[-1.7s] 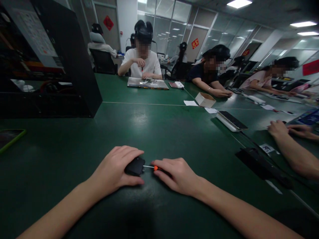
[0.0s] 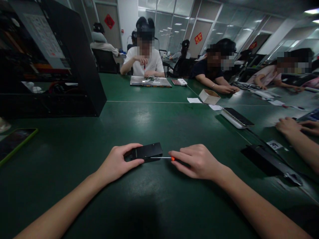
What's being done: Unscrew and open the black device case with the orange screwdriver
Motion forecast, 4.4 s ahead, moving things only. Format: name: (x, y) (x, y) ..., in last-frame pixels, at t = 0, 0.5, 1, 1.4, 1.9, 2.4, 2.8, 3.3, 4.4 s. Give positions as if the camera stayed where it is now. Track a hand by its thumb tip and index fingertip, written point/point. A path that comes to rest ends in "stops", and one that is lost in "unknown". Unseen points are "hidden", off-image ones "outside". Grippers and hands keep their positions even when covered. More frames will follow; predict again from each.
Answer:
orange and black screwdriver: (172, 159) (174, 159) (164, 164) (164, 164) (164, 164) (178, 157) (172, 146) (166, 147) (170, 147)
black device case with green circuit board: (145, 153) (147, 155) (149, 159) (149, 158) (150, 158) (149, 158) (150, 159) (150, 159) (232, 131)
black case cover: (145, 151) (147, 152) (149, 156) (149, 155) (150, 155) (149, 153) (147, 146) (136, 149) (141, 154)
left hand: (143, 160)/(144, 148) (144, 160)/(144, 148) (148, 164)/(149, 151) (147, 164)/(149, 151) (147, 163)/(148, 149) (147, 163)/(149, 150) (140, 150)/(142, 159) (131, 146)/(132, 142) (137, 152)/(140, 151)
right hand: (175, 163)/(170, 157) (174, 163)/(170, 157) (166, 169)/(159, 158) (167, 167)/(160, 159) (165, 167)/(158, 159) (179, 159)/(173, 152) (171, 150)/(169, 145) (166, 157)/(162, 142) (230, 127)/(236, 124)

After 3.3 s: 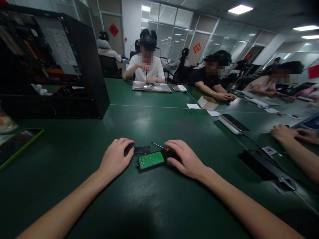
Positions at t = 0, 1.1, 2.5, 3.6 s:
black device case with green circuit board: (152, 161) (230, 136) (232, 139) (232, 139)
black case cover: (139, 151) (145, 154) (233, 134) (234, 136)
left hand: (134, 147)/(135, 144) (140, 153)/(142, 152) (151, 170)/(159, 168) (151, 173)/(158, 174)
right hand: (167, 159)/(164, 144) (228, 133)/(233, 130) (234, 135)/(235, 132) (233, 135)/(232, 133)

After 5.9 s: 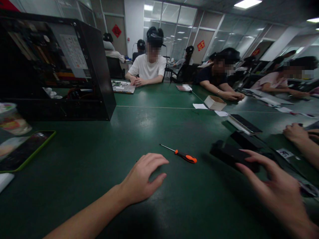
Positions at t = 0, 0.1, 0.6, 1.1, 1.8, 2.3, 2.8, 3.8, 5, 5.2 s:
orange and black screwdriver: (180, 154) (180, 154) (180, 154) (177, 149) (168, 167) (183, 151) (189, 152) (179, 154) (171, 148) (167, 149)
black device case with green circuit board: (234, 158) (197, 157) (158, 160) (158, 160) (158, 161) (156, 162) (157, 163) (155, 164) (159, 167) (158, 167)
black case cover: (236, 153) (197, 154) (158, 157) (159, 157) (158, 158) (157, 160) (157, 161) (156, 162) (159, 165) (158, 165)
left hand: (163, 175)/(169, 164) (159, 167)/(160, 148) (158, 162)/(160, 155) (159, 159)/(161, 153) (153, 153)/(152, 143) (160, 174)/(155, 142) (163, 178)/(157, 145) (162, 183)/(157, 145) (165, 184)/(159, 147) (164, 183)/(158, 149)
right hand: (237, 165)/(243, 158) (206, 166)/(206, 161) (179, 163)/(176, 147) (178, 153)/(175, 151) (165, 178)/(165, 164) (190, 146)/(190, 143) (191, 150)/(190, 137) (180, 157)/(180, 154) (171, 148)/(168, 143) (168, 147)/(161, 143)

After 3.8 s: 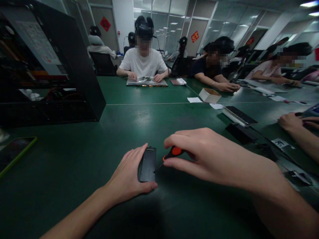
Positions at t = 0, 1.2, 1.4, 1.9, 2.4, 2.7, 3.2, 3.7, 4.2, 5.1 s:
orange and black screwdriver: (168, 157) (146, 156) (137, 160) (144, 160) (148, 158) (140, 166) (173, 155) (186, 163) (185, 161) (184, 159)
black device case with green circuit board: (148, 166) (151, 169) (151, 170) (151, 169) (150, 168) (147, 169) (148, 179) (146, 174) stops
black case cover: (148, 164) (151, 167) (151, 168) (151, 167) (150, 166) (147, 167) (149, 177) (146, 171) stops
left hand: (155, 186)/(149, 145) (158, 187)/(150, 148) (157, 187)/(150, 149) (158, 187)/(150, 148) (157, 187)/(147, 147) (154, 196)/(148, 146) (148, 196)/(152, 164) (151, 180)/(152, 166) (150, 181)/(151, 167) (153, 180)/(154, 165)
right hand: (169, 160)/(169, 157) (159, 152)/(155, 146) (154, 151)/(147, 147) (154, 153)/(154, 146) (160, 156)/(158, 150) (166, 158)/(146, 157) (184, 154)/(175, 155) (190, 161)/(182, 164) (187, 159)/(181, 162) (184, 160)/(182, 162)

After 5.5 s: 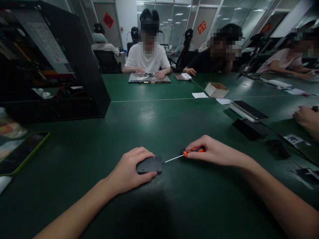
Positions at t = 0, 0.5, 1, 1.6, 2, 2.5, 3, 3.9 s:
orange and black screwdriver: (187, 153) (189, 153) (185, 155) (188, 157) (184, 160) (182, 161) (180, 160) (177, 161)
right hand: (186, 156)/(185, 158) (190, 156)/(186, 156) (184, 157)/(182, 159) (191, 160)/(185, 156) (188, 162)/(183, 158) (183, 166)/(179, 161) (181, 166)/(178, 162) (175, 166)/(175, 164)

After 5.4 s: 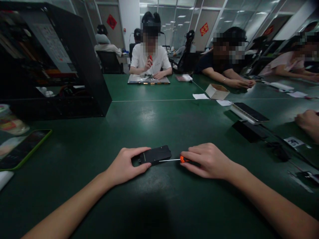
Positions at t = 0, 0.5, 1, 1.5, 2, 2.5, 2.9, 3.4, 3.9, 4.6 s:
orange and black screwdriver: (183, 159) (179, 161) (171, 163) (173, 161) (173, 163) (171, 147) (172, 152) stops
black device case with green circuit board: (154, 157) (155, 157) (154, 156) (155, 156) (155, 155) (155, 155) (154, 156) (186, 148) (287, 161) (305, 172)
black case cover: (154, 154) (155, 154) (154, 154) (155, 154) (149, 144) (141, 147) (142, 146) (139, 145) (147, 151) (147, 157)
left hand: (149, 164)/(152, 149) (150, 165)/(153, 149) (150, 164)/(152, 150) (150, 164)/(152, 148) (141, 145)/(145, 147) (136, 143)/(138, 141) (138, 144)/(140, 144) (138, 142)/(140, 142) (147, 151)/(148, 148) (148, 157)/(150, 158)
right hand: (185, 164)/(183, 159) (179, 166)/(178, 161) (170, 168)/(173, 166) (171, 167)/(175, 165) (173, 168)/(174, 165) (175, 154)/(170, 147) (168, 162)/(162, 147) (188, 157)/(186, 138) (279, 163)/(293, 160) (158, 154)/(153, 149)

